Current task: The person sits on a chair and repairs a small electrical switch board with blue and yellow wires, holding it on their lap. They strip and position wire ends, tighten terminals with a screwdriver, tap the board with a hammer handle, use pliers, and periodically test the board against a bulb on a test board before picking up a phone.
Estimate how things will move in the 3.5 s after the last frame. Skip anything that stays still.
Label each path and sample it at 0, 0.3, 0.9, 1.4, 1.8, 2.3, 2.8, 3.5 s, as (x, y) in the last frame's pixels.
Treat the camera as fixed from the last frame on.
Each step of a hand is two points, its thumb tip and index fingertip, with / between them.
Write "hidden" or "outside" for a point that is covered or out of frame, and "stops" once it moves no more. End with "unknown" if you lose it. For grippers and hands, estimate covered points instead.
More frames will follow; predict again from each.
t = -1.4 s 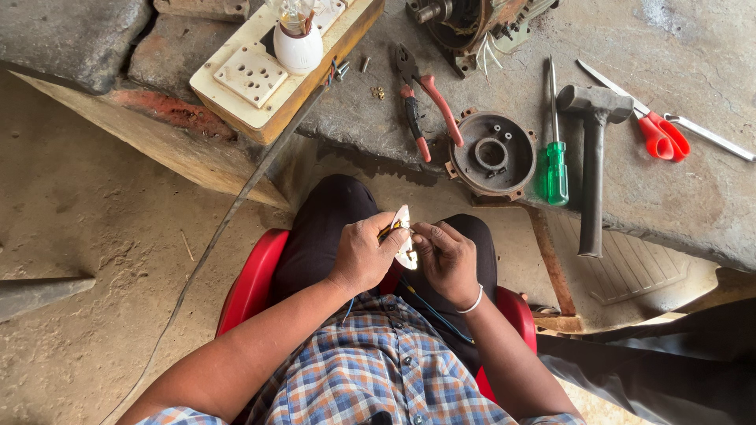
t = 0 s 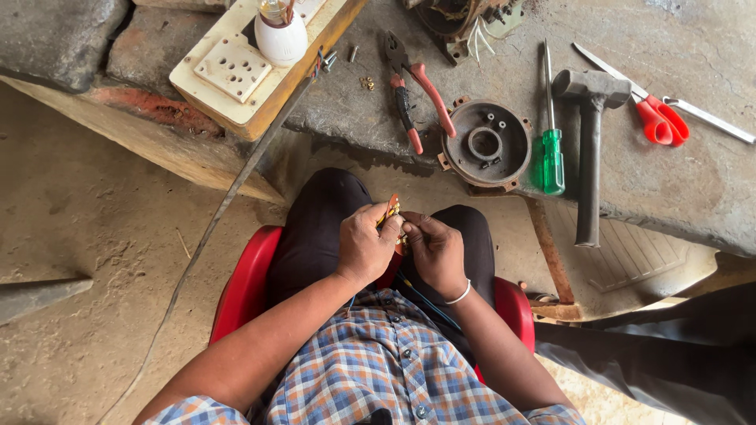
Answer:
small switch board with blue and yellow wires: (396, 224) (384, 235) (364, 244) (365, 244) (364, 243) (364, 241) (364, 239) (362, 235)
left hand: (398, 216)/(394, 215) (384, 225)/(380, 226) (371, 237)/(367, 241) (369, 237)/(364, 242) (368, 235)/(364, 237) (368, 234)/(366, 238) (369, 229)/(367, 230) (368, 220)/(369, 219)
right hand: (404, 226)/(401, 215) (390, 235)/(390, 226) (376, 243)/(377, 235) (373, 242)/(372, 233) (370, 238)/(369, 232) (370, 237)/(369, 228) (367, 235)/(367, 229) (372, 234)/(368, 235)

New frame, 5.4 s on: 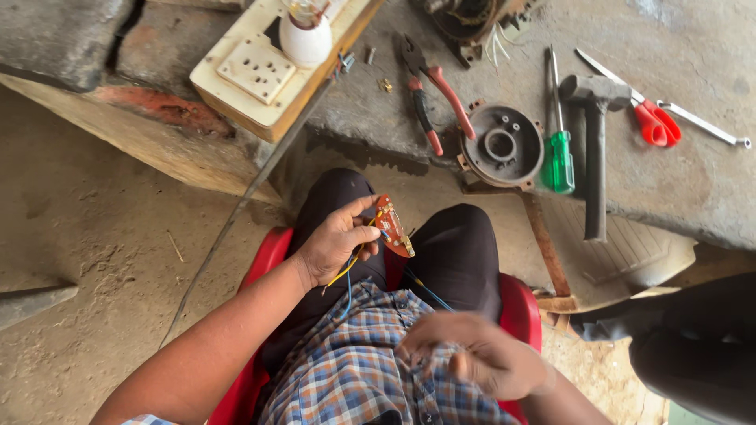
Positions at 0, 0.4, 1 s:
small switch board with blue and yellow wires: (392, 227) (374, 227) (328, 252)
left hand: (376, 232)/(386, 202) (359, 234)/(371, 207) (325, 247)/(337, 220)

